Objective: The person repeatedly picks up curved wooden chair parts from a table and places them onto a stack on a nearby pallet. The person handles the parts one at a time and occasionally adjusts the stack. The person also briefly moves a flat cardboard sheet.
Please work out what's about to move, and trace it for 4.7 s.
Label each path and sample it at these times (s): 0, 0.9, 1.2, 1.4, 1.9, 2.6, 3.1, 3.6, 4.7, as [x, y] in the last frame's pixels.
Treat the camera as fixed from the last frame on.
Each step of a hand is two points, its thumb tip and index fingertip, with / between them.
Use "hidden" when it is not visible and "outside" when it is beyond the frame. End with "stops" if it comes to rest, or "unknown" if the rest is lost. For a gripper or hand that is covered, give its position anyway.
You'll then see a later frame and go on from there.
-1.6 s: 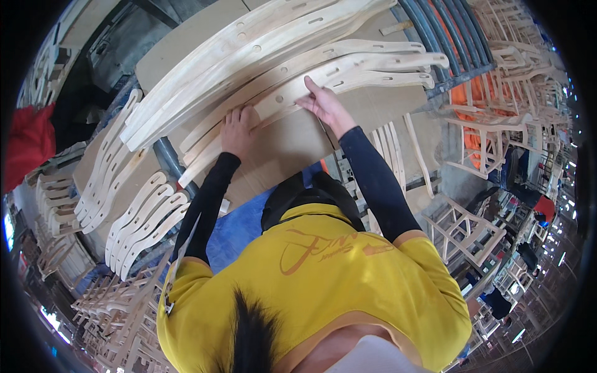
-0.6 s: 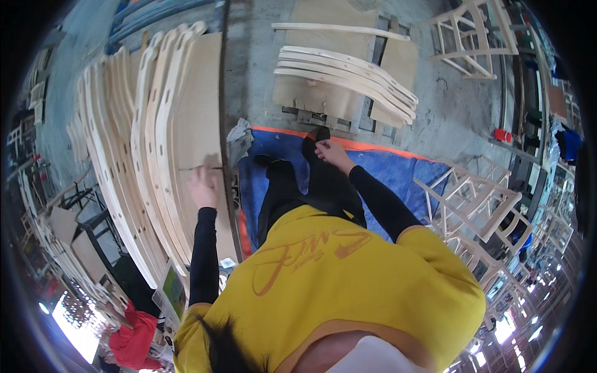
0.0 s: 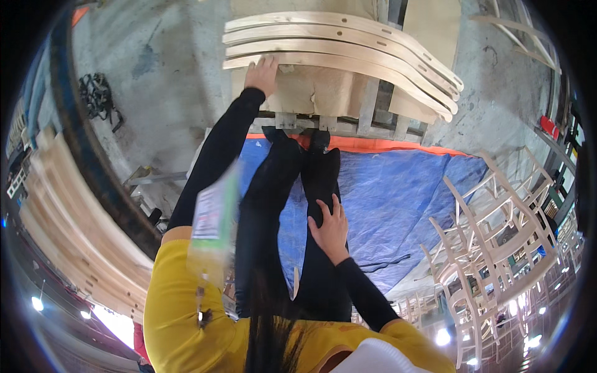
curved wooden chair leg: [345, 48] [334, 189] [246, 295] [218, 336] [146, 346] [102, 304] [102, 281] [111, 284] [111, 284]
curved wooden chair leg: [343, 63] [344, 191] [280, 276] [257, 311] [157, 321] [151, 307] [153, 303] [119, 288] [121, 236]
left hand: [273, 85]/[276, 59] [306, 235]/[285, 195] [258, 348]/[224, 326] outside/[227, 359] [185, 358]/[186, 340] [103, 300]/[101, 292] [103, 282]/[99, 274] [131, 341]/[114, 326] [172, 290]/[148, 283]
right hand: [312, 220]/[321, 201] [318, 217]/[321, 207] [300, 213]/[270, 207] [232, 209]/[201, 205] [100, 311]/[98, 290] [104, 322]/[100, 308] [108, 328]/[101, 310] [90, 320]/[88, 304] [291, 239]/[288, 227]

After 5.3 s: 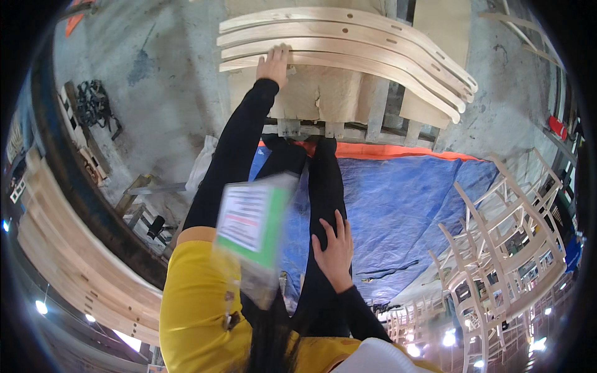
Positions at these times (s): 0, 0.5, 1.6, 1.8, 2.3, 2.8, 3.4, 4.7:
pair of curved wooden chair legs: [347, 53] [349, 71] outside outside [158, 346] [160, 345] [155, 351] [162, 355]
left hand: [285, 74]/[286, 45] [282, 76]/[286, 58] outside/[212, 372] outside [187, 336]/[198, 324] [185, 358]/[178, 343] [183, 355]/[165, 349] [191, 362]/[169, 346]
right hand: [317, 238]/[324, 220] [313, 238]/[319, 225] [234, 341]/[170, 305] [152, 340]/[130, 321] [111, 332]/[102, 309] [126, 314]/[123, 295] [126, 319]/[126, 304] [134, 338]/[140, 322]

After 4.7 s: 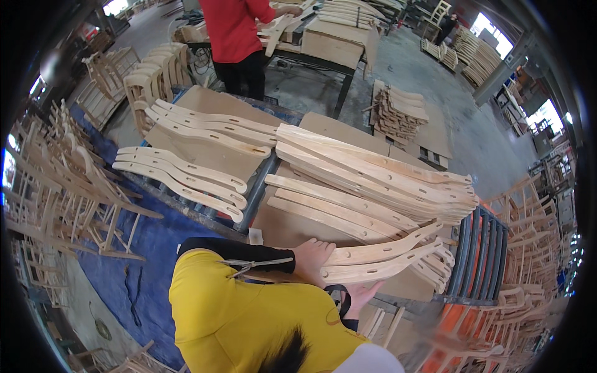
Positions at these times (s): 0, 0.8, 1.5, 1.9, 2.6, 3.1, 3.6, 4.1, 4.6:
pair of curved wooden chair legs: [350, 264] [358, 266] [364, 260] [368, 260] [363, 239] [401, 161] [394, 155] [384, 157] [400, 169]
left hand: [320, 285]/[331, 249] [358, 278]/[353, 252] [346, 287]/[347, 239] [347, 291]/[353, 238] [348, 264]/[364, 230] [382, 180]/[391, 144] [406, 175]/[413, 146] [413, 178]/[408, 155] [420, 180]/[412, 161]
right hand: [384, 279]/[369, 261] [405, 283]/[394, 254] [402, 274]/[384, 247] [403, 276]/[382, 249] [399, 272]/[386, 252] [399, 317]/[393, 307] [382, 331]/[376, 323] [389, 294]/[386, 289] [391, 78]/[393, 55]

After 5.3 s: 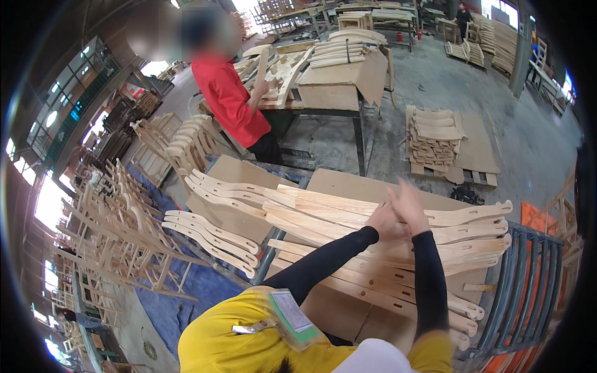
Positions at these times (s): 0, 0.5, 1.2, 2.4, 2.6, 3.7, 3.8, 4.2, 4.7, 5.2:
pair of curved wooden chair legs: [396, 222] [390, 217] [374, 217] [385, 223] [426, 244] stops
left hand: [406, 231]/[405, 208] [403, 230]/[398, 204] [363, 215]/[357, 204] [278, 196]/[277, 188] [272, 193]/[267, 185] [382, 371]/outside [392, 372]/outside [396, 369]/outside [401, 372]/outside [363, 369]/[374, 370]
right hand: [389, 189]/[400, 178] [404, 202]/[408, 208] [402, 205]/[407, 209] [388, 238]/[398, 225] [351, 322]/[366, 316] outside outside outside outside outside

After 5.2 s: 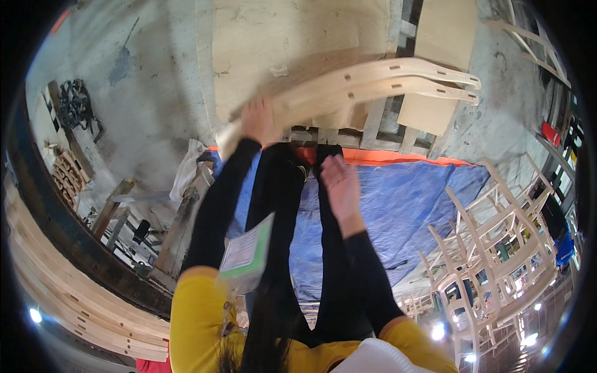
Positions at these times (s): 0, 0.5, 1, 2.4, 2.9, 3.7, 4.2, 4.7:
curved wooden chair leg: outside outside outside outside outside outside outside [236, 171]
pair of curved wooden chair legs: [351, 86] [322, 205] [194, 302] [118, 269] [111, 262] stops
left hand: [279, 121]/[268, 102] [275, 302]/[247, 292] [237, 358]/[214, 356] [157, 331]/[147, 332] [165, 347]/[145, 349] [182, 50]/[173, 25] [230, 18]/[228, 9] [210, 259]/[200, 249]
right hand: [354, 165]/[336, 157] [348, 181]/[321, 167] [173, 323]/[166, 301] [104, 306]/[103, 296] [193, 308]/[190, 292] [266, 227]/[272, 206] [261, 189]/[267, 173] [291, 240]/[287, 232]

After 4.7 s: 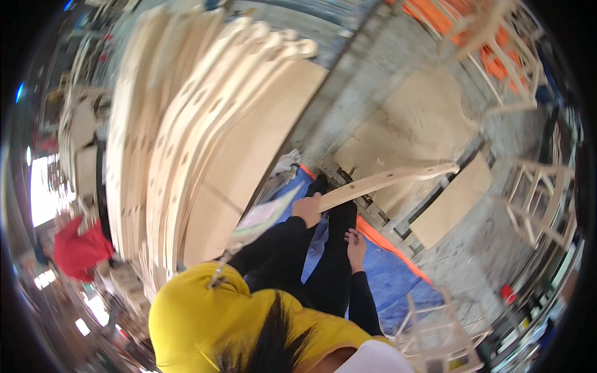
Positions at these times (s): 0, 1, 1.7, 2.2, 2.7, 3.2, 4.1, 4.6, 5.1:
curved wooden chair leg: [378, 181] [170, 217] [165, 214] [168, 212] [169, 207] [174, 206] [169, 201] [215, 193] [269, 47]
left hand: [318, 210]/[317, 201] [181, 262]/[166, 258] [180, 262]/[168, 259] [177, 256]/[164, 251] [179, 256]/[159, 254] [184, 255]/[168, 259] [183, 259]/[172, 258] [222, 277]/[214, 268] [275, 165]/[273, 171]
right hand: [352, 233]/[350, 230] [195, 174]/[199, 164] [187, 179]/[200, 164] [200, 165]/[213, 146] [202, 162]/[213, 147] [209, 158]/[212, 150] [198, 173]/[204, 170] [214, 184]/[223, 178] [381, 197]/[376, 187]

